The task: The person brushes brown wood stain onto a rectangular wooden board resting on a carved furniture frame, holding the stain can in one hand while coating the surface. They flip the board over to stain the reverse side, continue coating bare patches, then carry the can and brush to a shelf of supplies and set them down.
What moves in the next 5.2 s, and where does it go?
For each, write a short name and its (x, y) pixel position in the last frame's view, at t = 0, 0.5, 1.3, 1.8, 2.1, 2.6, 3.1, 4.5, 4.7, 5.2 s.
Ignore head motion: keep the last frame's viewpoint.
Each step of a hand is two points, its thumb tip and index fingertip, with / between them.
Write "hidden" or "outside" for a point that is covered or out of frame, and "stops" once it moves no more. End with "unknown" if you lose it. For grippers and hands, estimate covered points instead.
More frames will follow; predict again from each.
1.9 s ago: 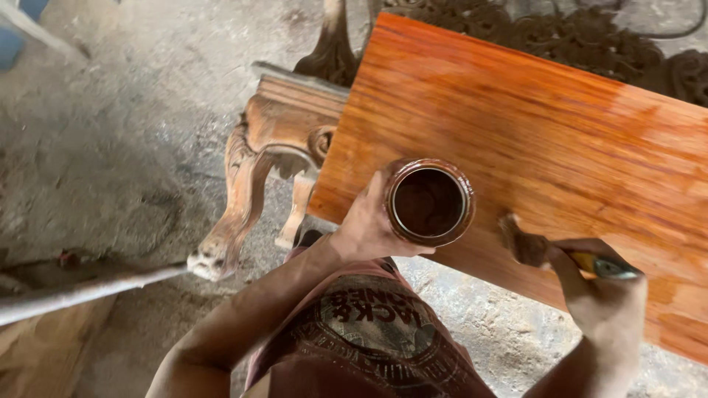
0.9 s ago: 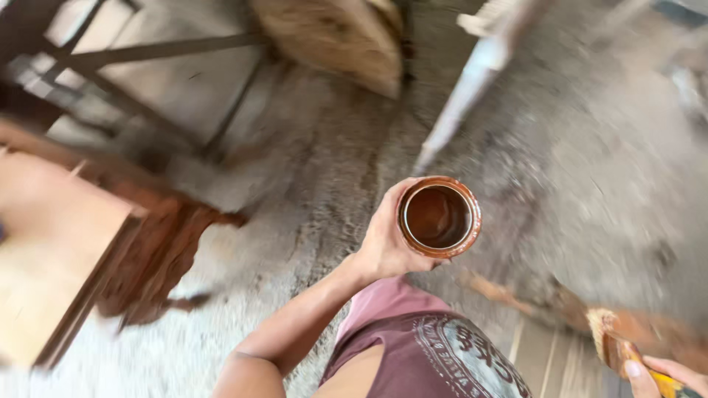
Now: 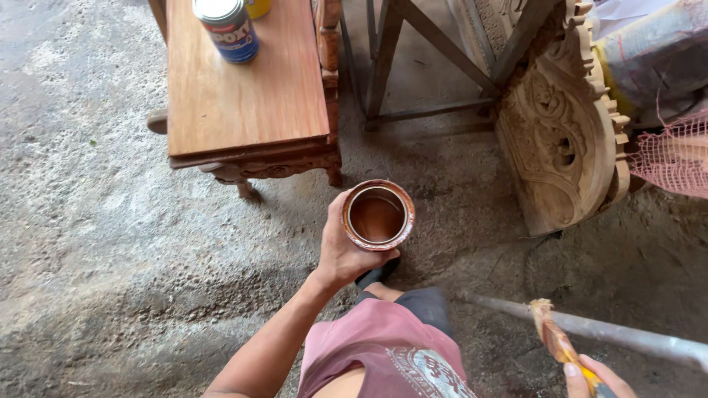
brown wood stain can: (378, 216) (404, 124) outside outside outside outside outside outside outside outside
paintbrush with yellow and black handle: (565, 352) (554, 248) hidden hidden hidden hidden hidden hidden hidden outside
left hand: (395, 253)/(358, 189) (419, 165)/(380, 100) (431, 43)/outside outside outside outside outside outside outside outside
right hand: (571, 362)/(579, 357) (554, 238)/(558, 238) outside outside outside outside outside outside outside outside

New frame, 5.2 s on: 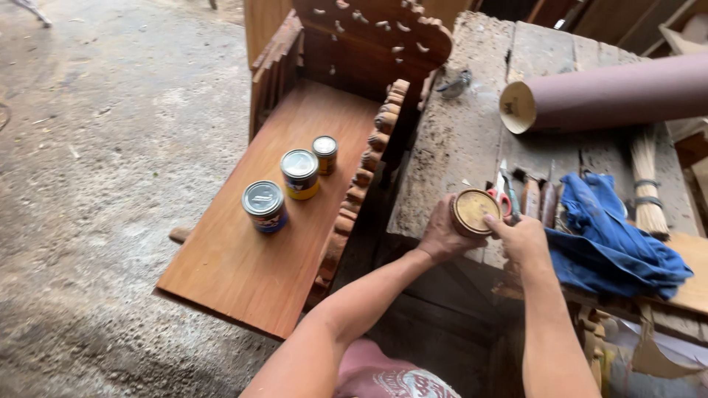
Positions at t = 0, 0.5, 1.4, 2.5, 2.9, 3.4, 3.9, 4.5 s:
brown wood stain can: (472, 218) (465, 226) (464, 231) outside outside outside outside outside
paintbrush with yellow and black handle: (510, 234) (505, 234) (522, 277) outside outside outside outside outside
round gold can lid: (477, 211) (474, 214) (471, 220) outside outside outside outside outside
left hand: (488, 244)/(464, 196) (475, 202)/(463, 194) (524, 224)/(517, 184) outside outside outside outside outside
right hand: (487, 219)/(497, 232) (481, 221)/(494, 229) (493, 243)/(517, 245) outside outside outside outside outside

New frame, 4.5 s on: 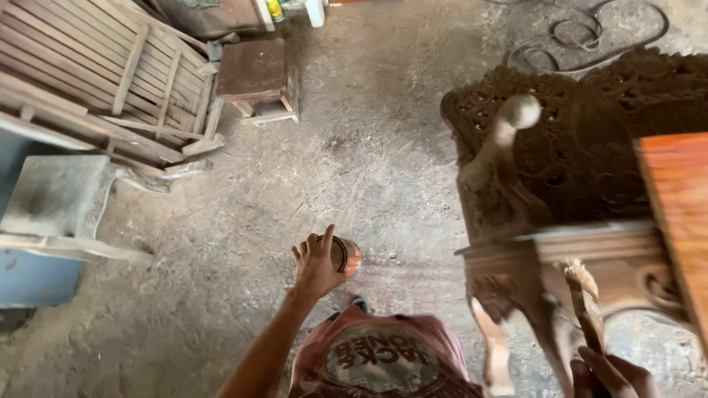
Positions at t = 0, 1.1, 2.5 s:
brown wood stain can: (342, 258) (240, 99) outside
paintbrush with yellow and black handle: (590, 321) outside outside
round gold can lid: (331, 255) (233, 101) hidden
left hand: (348, 275)/(329, 224) (250, 111)/(222, 89) outside
right hand: (570, 352)/(579, 349) outside outside

